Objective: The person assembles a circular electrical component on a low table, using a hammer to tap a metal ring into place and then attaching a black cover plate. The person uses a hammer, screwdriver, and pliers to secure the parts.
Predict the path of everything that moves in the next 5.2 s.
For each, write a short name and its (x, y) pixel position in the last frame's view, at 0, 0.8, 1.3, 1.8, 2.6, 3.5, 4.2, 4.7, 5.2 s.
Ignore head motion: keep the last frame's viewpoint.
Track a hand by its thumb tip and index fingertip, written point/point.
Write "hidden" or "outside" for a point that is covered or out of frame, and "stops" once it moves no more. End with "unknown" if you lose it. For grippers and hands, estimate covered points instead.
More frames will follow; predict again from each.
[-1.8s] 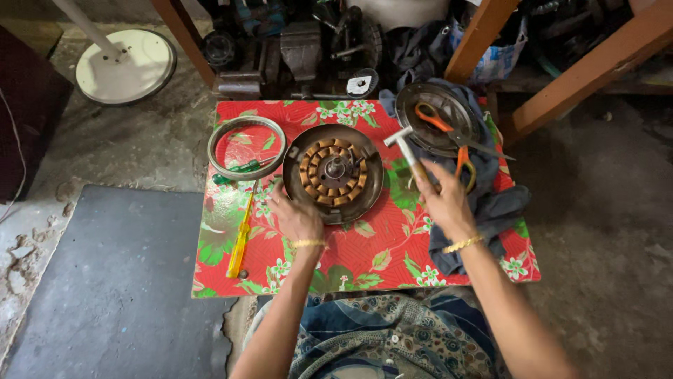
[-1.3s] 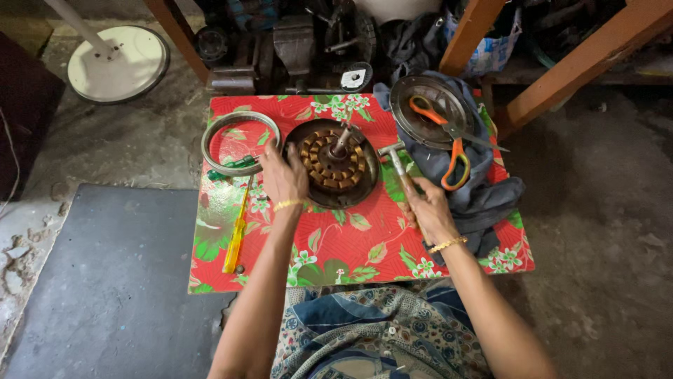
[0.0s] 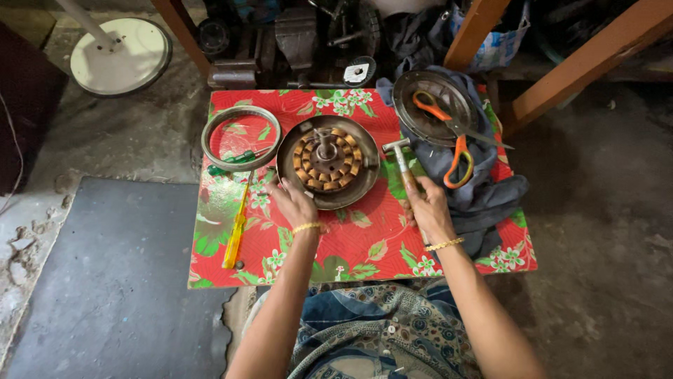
wooden-handled hammer: (411, 184) (407, 167) (403, 156) (405, 162) (405, 164) (404, 160) (401, 164) (400, 164) (407, 166)
left hand: (283, 176)/(275, 171) (284, 169)/(281, 164) (285, 182)/(271, 162) (285, 183)/(271, 162) (281, 177)/(270, 154) (278, 166)/(273, 166) stops
right hand: (406, 185)/(403, 186) (403, 174)/(402, 168) (403, 159)/(404, 138) (404, 167)/(405, 148) (403, 174)/(405, 154) (402, 169)/(403, 150) (401, 175)/(401, 154) stops

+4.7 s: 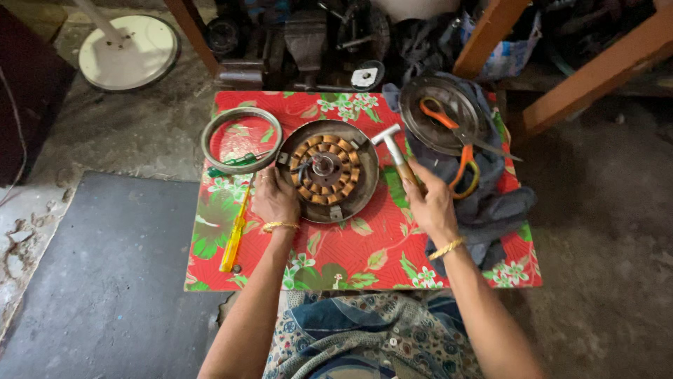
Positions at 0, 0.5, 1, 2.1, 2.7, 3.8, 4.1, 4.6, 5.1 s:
wooden-handled hammer: (405, 172) (411, 173) (410, 188) (410, 189) (415, 182) (415, 175) (416, 175) (409, 167) (409, 175)
left hand: (279, 173)/(276, 170) (277, 172)/(274, 168) (278, 170)/(274, 167) (278, 171)/(274, 170) (276, 170)/(272, 168) (288, 172)/(280, 155) (293, 171)/(278, 152) (291, 178)/(281, 151) (291, 178)/(281, 151)
right hand: (406, 180)/(410, 157) (410, 182)/(411, 161) (407, 197)/(410, 178) (406, 200)/(411, 179) (412, 196)/(423, 168) (426, 186)/(422, 171) (418, 182)/(420, 172) (416, 182)/(422, 172) (416, 186)/(414, 172)

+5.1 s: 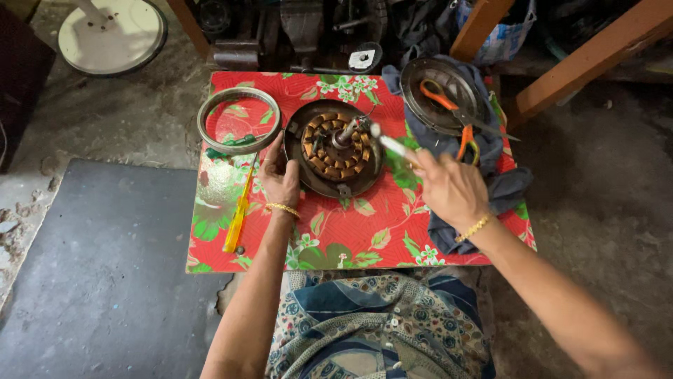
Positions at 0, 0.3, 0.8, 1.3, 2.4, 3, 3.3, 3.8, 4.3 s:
wooden-handled hammer: (413, 156) (415, 142) (421, 143) (412, 144) (416, 132) (410, 145) stops
round fan motor housing with copper coils: (334, 148) (337, 148) (334, 149) (337, 149) (341, 156) (355, 157) stops
left hand: (291, 160)/(281, 133) (294, 160)/(284, 133) (290, 161)/(281, 134) (293, 160)/(285, 132) (292, 162)/(288, 133) (307, 156)/(302, 136) (301, 146)/(290, 126) (310, 152)/(307, 124) (307, 149)/(296, 127)
right hand: (420, 166)/(418, 153) (425, 163)/(425, 149) (429, 158)/(437, 147) (421, 161)/(428, 152) (419, 147)/(425, 137) (400, 155)/(407, 142) (407, 149)/(413, 138) (405, 147)/(406, 137) (405, 146)/(406, 139)

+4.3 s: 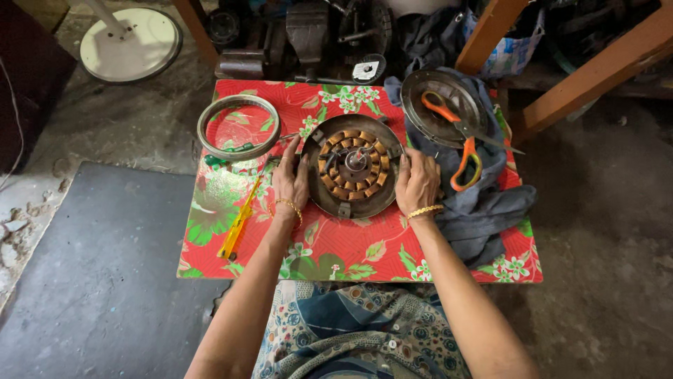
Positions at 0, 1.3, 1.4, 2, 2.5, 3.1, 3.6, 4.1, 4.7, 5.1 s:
silver metal ring: (239, 127) (239, 127) (239, 127) (239, 127) (239, 127) (239, 127) (239, 127) (239, 126) (260, 103) (355, 136)
left hand: (305, 158)/(296, 136) (304, 150)/(305, 145) (303, 150)/(305, 145) (301, 150)/(303, 139) (301, 150)/(303, 138) (303, 148)/(303, 142) (230, 130)/(209, 119) (214, 136)/(192, 131) (223, 114)/(220, 121) (311, 134)/(309, 129)
right hand: (403, 157)/(404, 150) (356, 163)/(349, 150) (354, 165)/(350, 153) (356, 163)/(390, 164) (409, 132)/(420, 153) (398, 160)/(408, 153) (400, 160)/(409, 151) (403, 159)/(409, 150) (402, 160)/(408, 153) (407, 164)/(411, 154)

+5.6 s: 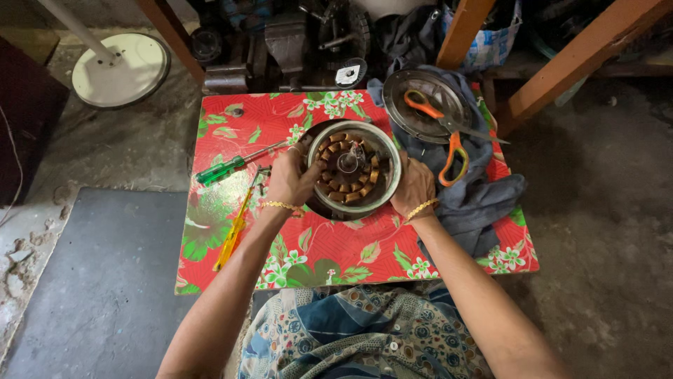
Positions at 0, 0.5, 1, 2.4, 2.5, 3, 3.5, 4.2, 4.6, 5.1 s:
silver metal ring: (353, 166) (344, 168) (345, 168) (343, 169) (342, 169) (341, 169) (336, 167) stops
left hand: (321, 160)/(309, 138) (310, 167)/(302, 161) (312, 164)/(303, 155) (306, 161)/(301, 153) (306, 163)/(302, 153) (306, 165)/(298, 157) (302, 166)/(298, 157) (302, 176)/(295, 162) (300, 174)/(286, 155) (296, 155)/(290, 152)
right hand: (388, 163)/(395, 159) (395, 162)/(396, 164) (385, 166)/(388, 165) (383, 166)/(387, 158) (383, 166)/(387, 156) (381, 166)/(384, 149) (376, 164)/(379, 147) (376, 163)/(378, 143) (378, 159)/(390, 138) (381, 158)/(383, 150)

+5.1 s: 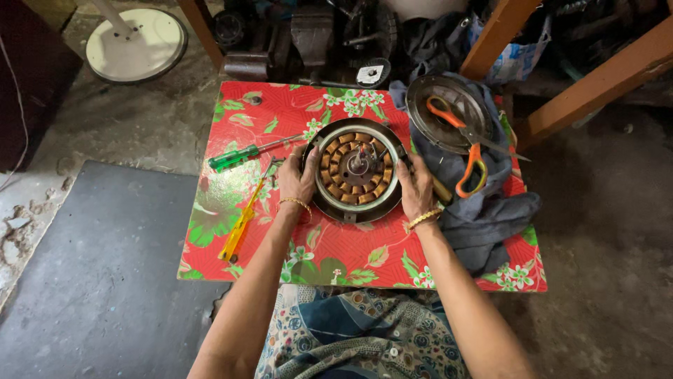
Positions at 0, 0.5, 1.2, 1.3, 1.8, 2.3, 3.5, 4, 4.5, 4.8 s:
wooden-handled hammer: (426, 173) (426, 173) (426, 173) (426, 173) (417, 166) (410, 147) (343, 214) (389, 218) (391, 222) (389, 226)
right hand: (401, 162)/(402, 154) (399, 162)/(399, 157) (393, 173)/(401, 153) (400, 171)/(406, 156) (414, 184)/(417, 165) (415, 180)/(416, 185) (356, 234)/(366, 217) (407, 244)/(411, 227) (411, 245)/(418, 224) (409, 249)/(417, 227)

